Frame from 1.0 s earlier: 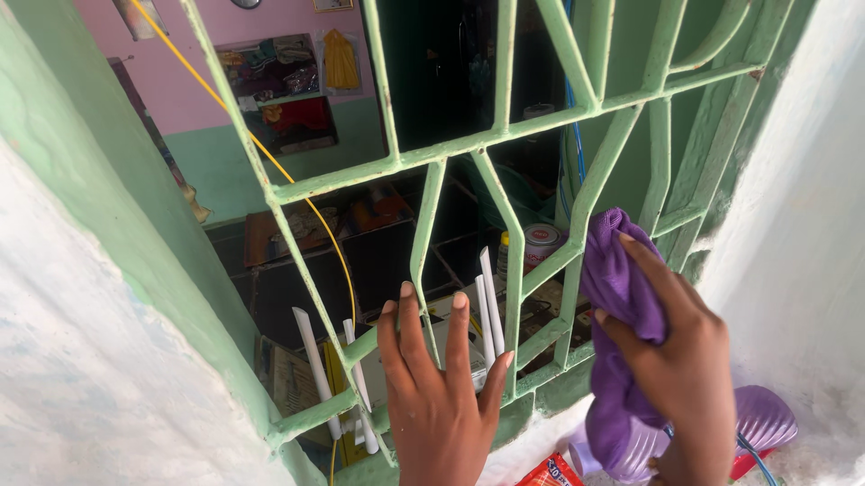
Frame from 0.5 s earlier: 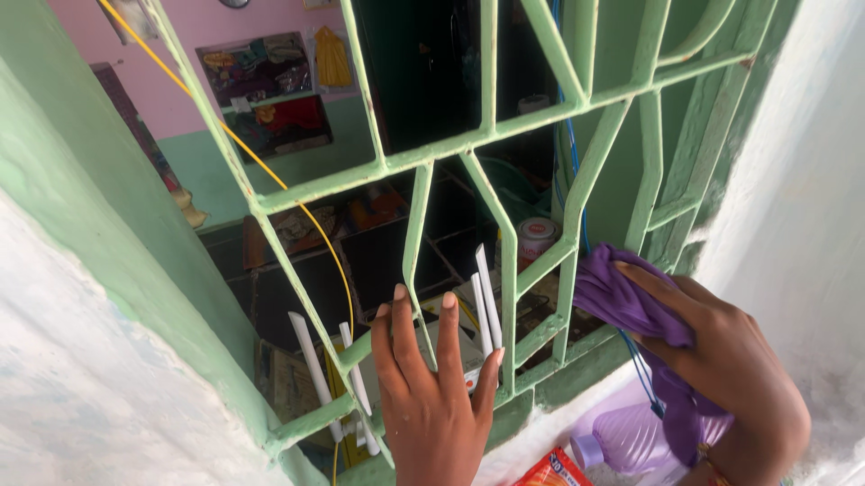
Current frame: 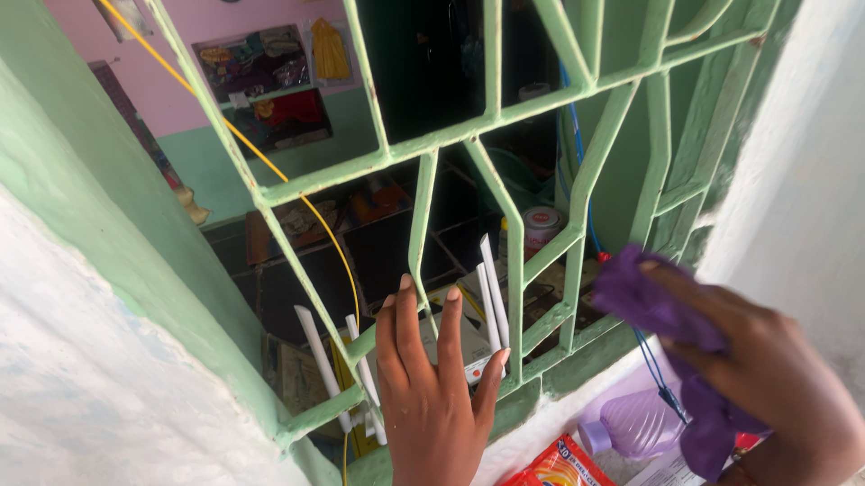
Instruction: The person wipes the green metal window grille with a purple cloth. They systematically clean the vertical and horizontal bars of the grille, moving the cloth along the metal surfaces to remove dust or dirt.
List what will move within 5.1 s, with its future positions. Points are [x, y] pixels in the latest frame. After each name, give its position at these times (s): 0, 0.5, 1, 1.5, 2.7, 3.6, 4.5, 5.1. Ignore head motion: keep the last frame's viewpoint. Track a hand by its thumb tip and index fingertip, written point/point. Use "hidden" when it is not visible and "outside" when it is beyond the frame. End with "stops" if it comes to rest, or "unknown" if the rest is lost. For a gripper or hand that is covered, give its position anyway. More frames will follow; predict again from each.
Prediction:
purple cloth: [672, 331] [642, 343] [677, 338] [650, 341] [637, 341] [724, 277] [718, 280] [695, 284]
left hand: [506, 353]/[449, 293] [505, 351]/[447, 291] [496, 350]/[441, 291] [468, 338]/[422, 296] [424, 370]/[408, 306] [430, 379]/[416, 314] [436, 384]/[417, 319] [438, 384]/[419, 317]
right hand: [662, 351]/[653, 268] [635, 366]/[626, 288] [662, 350]/[665, 263] [621, 343]/[616, 261] [640, 367]/[629, 293] [727, 313]/[726, 247] [717, 316]/[718, 238] [703, 304]/[698, 239]

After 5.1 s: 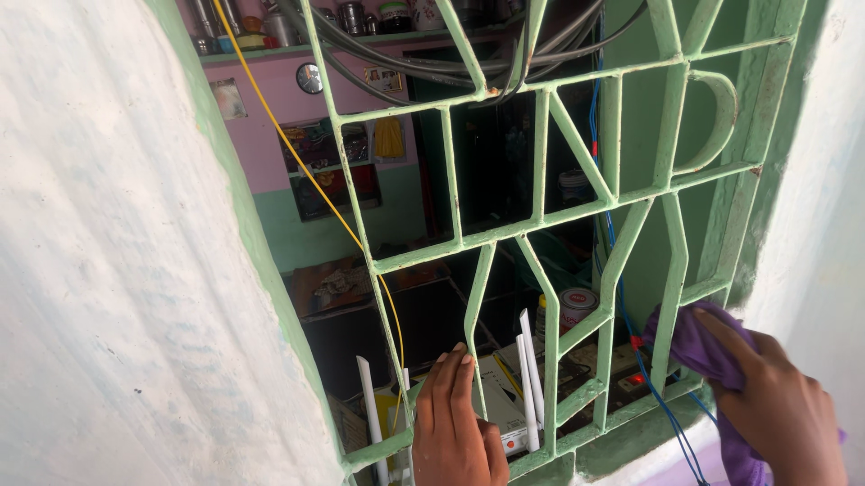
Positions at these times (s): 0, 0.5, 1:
purple cloth: [710, 354] [700, 344] [693, 341]
right hand: [718, 373]/[710, 313] [692, 359]/[725, 310] [689, 358]/[724, 308]

